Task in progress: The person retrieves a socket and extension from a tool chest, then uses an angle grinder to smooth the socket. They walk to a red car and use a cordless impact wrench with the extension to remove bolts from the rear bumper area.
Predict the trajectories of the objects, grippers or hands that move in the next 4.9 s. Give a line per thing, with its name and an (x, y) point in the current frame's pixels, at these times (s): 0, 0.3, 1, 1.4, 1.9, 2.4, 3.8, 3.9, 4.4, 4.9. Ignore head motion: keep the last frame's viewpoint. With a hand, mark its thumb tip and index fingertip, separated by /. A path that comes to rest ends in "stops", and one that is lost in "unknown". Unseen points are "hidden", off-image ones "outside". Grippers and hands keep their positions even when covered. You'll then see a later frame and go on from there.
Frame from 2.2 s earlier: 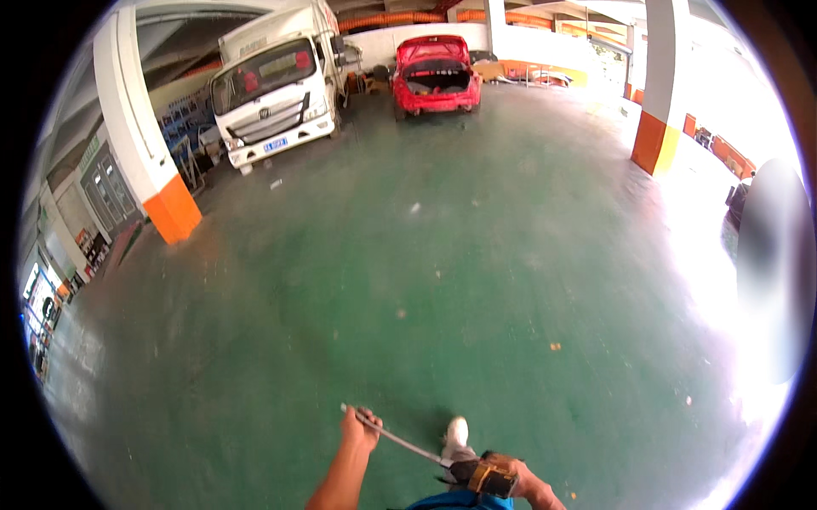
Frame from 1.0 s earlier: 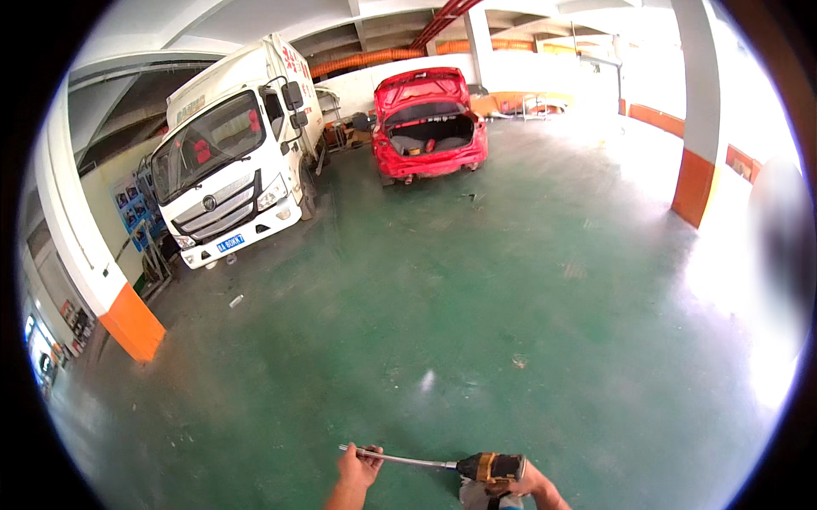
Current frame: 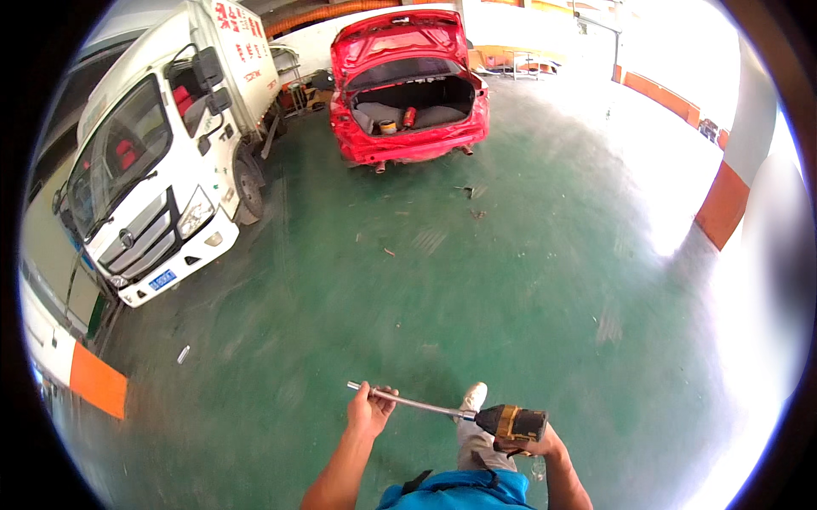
cordless impact wrench with extension: (508, 422) (481, 296) (440, 167) (463, 144) (470, 142) (464, 160) (499, 196) (499, 196) (496, 191) (493, 190)
small metal flange bolt: hidden hidden hidden hidden hidden hidden (480, 204) (479, 198) (472, 172) (465, 160)
left hand: (361, 384)/(374, 392) (359, 290)/(371, 292) (380, 166)/(385, 166) (413, 144)/(416, 147) (420, 147)/(422, 151) (421, 155)/(421, 158) (478, 204)/(480, 203) (480, 204)/(483, 203) (471, 172)/(473, 173) (463, 158)/(465, 159)
right hand: (503, 443)/(503, 425) (481, 311)/(478, 300) (437, 174)/(437, 170) (454, 149)/(456, 147) (463, 145)/(465, 145) (456, 161)/(458, 163) (490, 197)/(495, 200) (490, 197)/(495, 201) (486, 191)/(490, 194) (483, 191)/(485, 192)

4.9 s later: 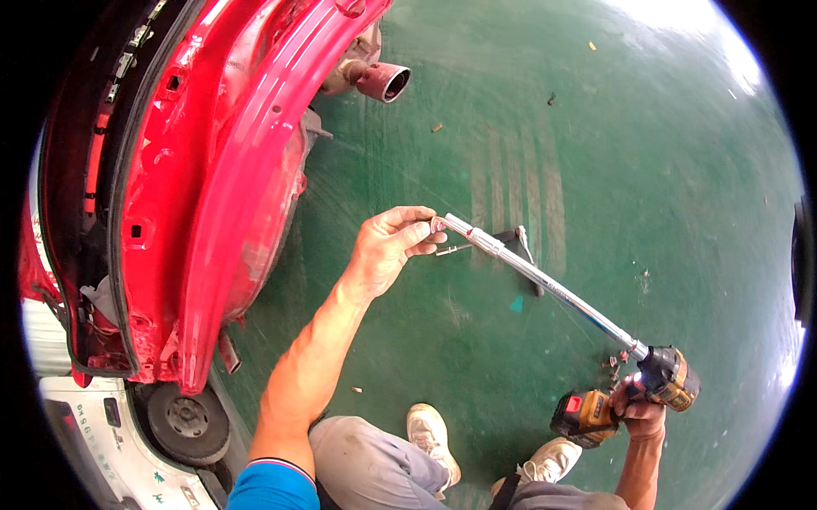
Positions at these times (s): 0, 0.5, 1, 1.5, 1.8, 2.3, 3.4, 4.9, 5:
cordless impact wrench with extension: (668, 376) (666, 374) (719, 339) (709, 332) (718, 328) (721, 319) (625, 126) (632, 98) (641, 92)
small metal flange bolt: (438, 224) (421, 226) (328, 187) (411, 141) (435, 131) (449, 52) outside outside outside
left hand: (423, 224)/(434, 211) (408, 225)/(422, 215) (310, 185)/(327, 165) (398, 134)/(413, 123) (418, 126)/(431, 111) (432, 52)/(454, 51) outside outside outside
right hand: (630, 416)/(631, 380) (627, 411)/(633, 374) (667, 391)/(677, 338) (664, 363)/(670, 321) (674, 373)/(681, 330) (673, 347)/(676, 302) (575, 159)/(575, 129) (576, 138)/(582, 99) (584, 131)/(588, 92)

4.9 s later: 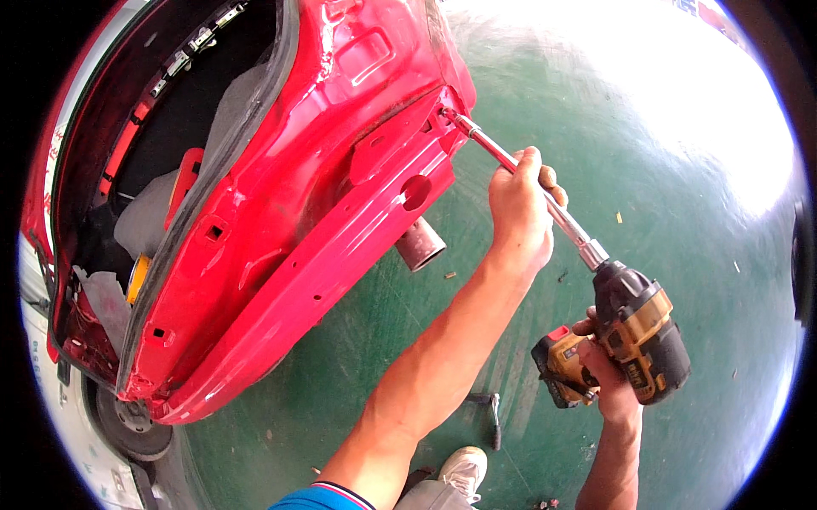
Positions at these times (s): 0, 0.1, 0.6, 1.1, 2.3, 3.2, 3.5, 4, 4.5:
cordless impact wrench with extension: (636, 325) (644, 322) (664, 302) (655, 306) (638, 295) (744, 427) (738, 429) (681, 408) (668, 407)
small metal flange bolt: (446, 112) (446, 113) (447, 113) (445, 112) (449, 112) hidden hidden (479, 123) (479, 123)
small metal flange bolt: hidden hidden hidden hidden hidden (554, 499) (538, 450) (457, 255) (457, 260)
left hand: (531, 149)/(537, 163) (534, 146)/(540, 160) (532, 132)/(540, 146) (525, 131)/(533, 146) (525, 137)/(531, 145) (534, 504)/(554, 497) (545, 502)/(546, 496) (439, 257)/(455, 246) (433, 257)/(452, 242)
right hand: (583, 351)/(597, 315) (591, 348)/(604, 310) (612, 336)/(622, 297) (608, 337)/(621, 296) (597, 329)/(609, 297) (713, 461)/(725, 411) (711, 462)/(716, 421) (647, 444)/(651, 408) (635, 444)/(639, 410)

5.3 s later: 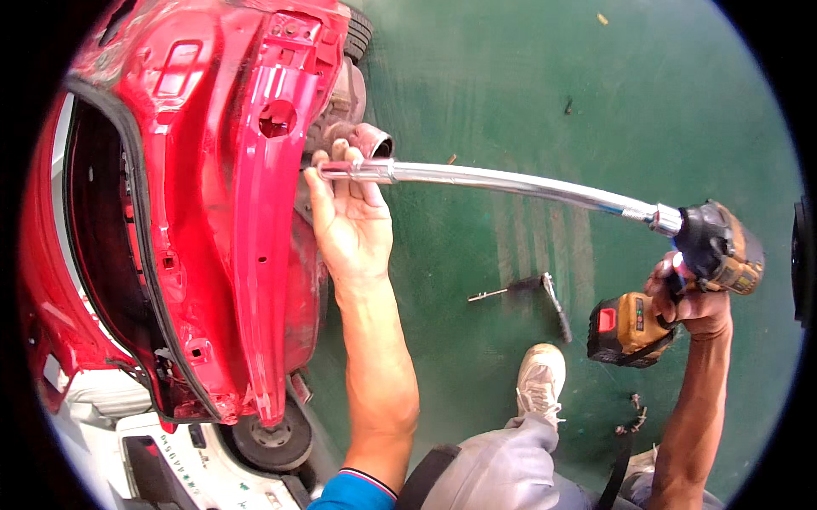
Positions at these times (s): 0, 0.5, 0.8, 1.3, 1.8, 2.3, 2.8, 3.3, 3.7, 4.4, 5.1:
cordless impact wrench with extension: (719, 249) (673, 287) (612, 318) (514, 301) (513, 293) (494, 287) (494, 271) (494, 274) (490, 275) (519, 239) (493, 267)
small metal flange bolt: (313, 170) (271, 126) (281, 118) hidden hidden hidden hidden hidden hidden hidden hidden
left hand: (305, 178)/(323, 155) (274, 136)/(302, 115) (285, 131)/(318, 108) (287, 135)/(313, 115) (287, 131)/(312, 115) (280, 135)/(310, 114) (279, 125)/(310, 103) (280, 122)/(310, 102) (285, 123)/(315, 104) (291, 110)/(326, 103) (300, 90)/(314, 104)
right hand: (685, 313)/(667, 261) (628, 343)/(623, 280) (531, 335)/(538, 257) (506, 316)/(500, 275) (498, 309)/(492, 268) (472, 322)/(469, 262) (474, 321)/(494, 267) (478, 304)/(502, 259) (477, 285)/(485, 227) (464, 275)/(465, 224) (483, 278)/(477, 218)

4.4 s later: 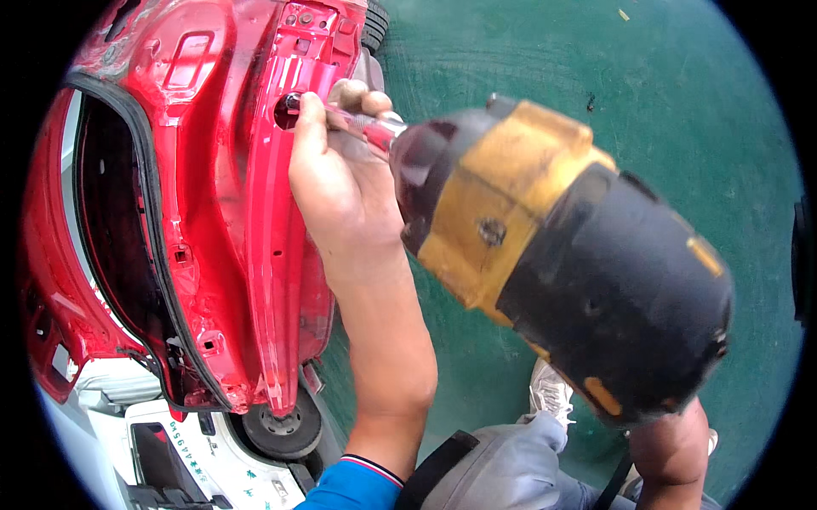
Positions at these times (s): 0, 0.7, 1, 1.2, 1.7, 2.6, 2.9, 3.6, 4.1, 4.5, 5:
cordless impact wrench with extension: (549, 242) (521, 270) (534, 247) (529, 266) (539, 259) (520, 270) (526, 259) (515, 261) (527, 263) (540, 264) (542, 267)
left hand: (306, 100)/(343, 92) (315, 79)/(331, 93) (318, 79)/(340, 86) (319, 79)/(338, 85) (327, 82)/(346, 92) (321, 84)/(340, 85) (325, 83)/(344, 83) (321, 86)/(343, 85) (335, 84)/(344, 106) (346, 86)/(346, 119) (343, 86)/(341, 119)
right hand: (493, 281)/(494, 225) (512, 283)/(507, 218) (502, 313)/(520, 195) (512, 294)/(516, 217) (522, 279)/(532, 237) (524, 267)/(547, 235) (518, 267)/(541, 237) (528, 264)/(550, 230) (524, 263)/(526, 205) (534, 250)/(541, 180) (531, 269)/(535, 225)

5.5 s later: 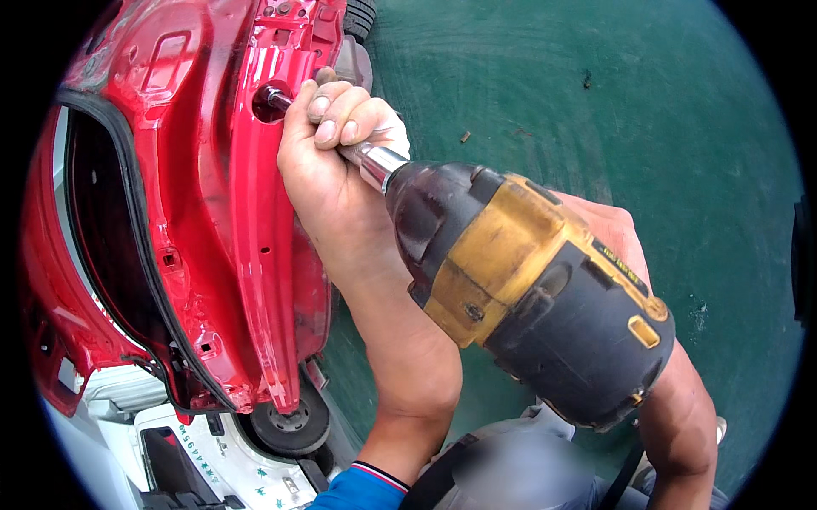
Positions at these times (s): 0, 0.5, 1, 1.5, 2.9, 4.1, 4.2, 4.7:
cordless impact wrench with extension: (526, 278) (562, 237) (554, 225) (571, 216) (556, 168) (538, 164) (528, 178) (490, 201)
left hand: (304, 79)/(304, 108) (298, 55)/(302, 85) (303, 56)/(291, 89) (295, 58)/(290, 88) (299, 45)/(314, 66) (291, 44)/(313, 54) (290, 50)/(311, 60) (286, 65)/(309, 81)
right hand: (516, 282)/(506, 212) (521, 262)/(511, 187) (533, 268)/(524, 191) (536, 268)/(528, 190) (601, 272)/(599, 194) (546, 306)/(543, 206) (522, 299)/(521, 184) (501, 282)/(503, 174)

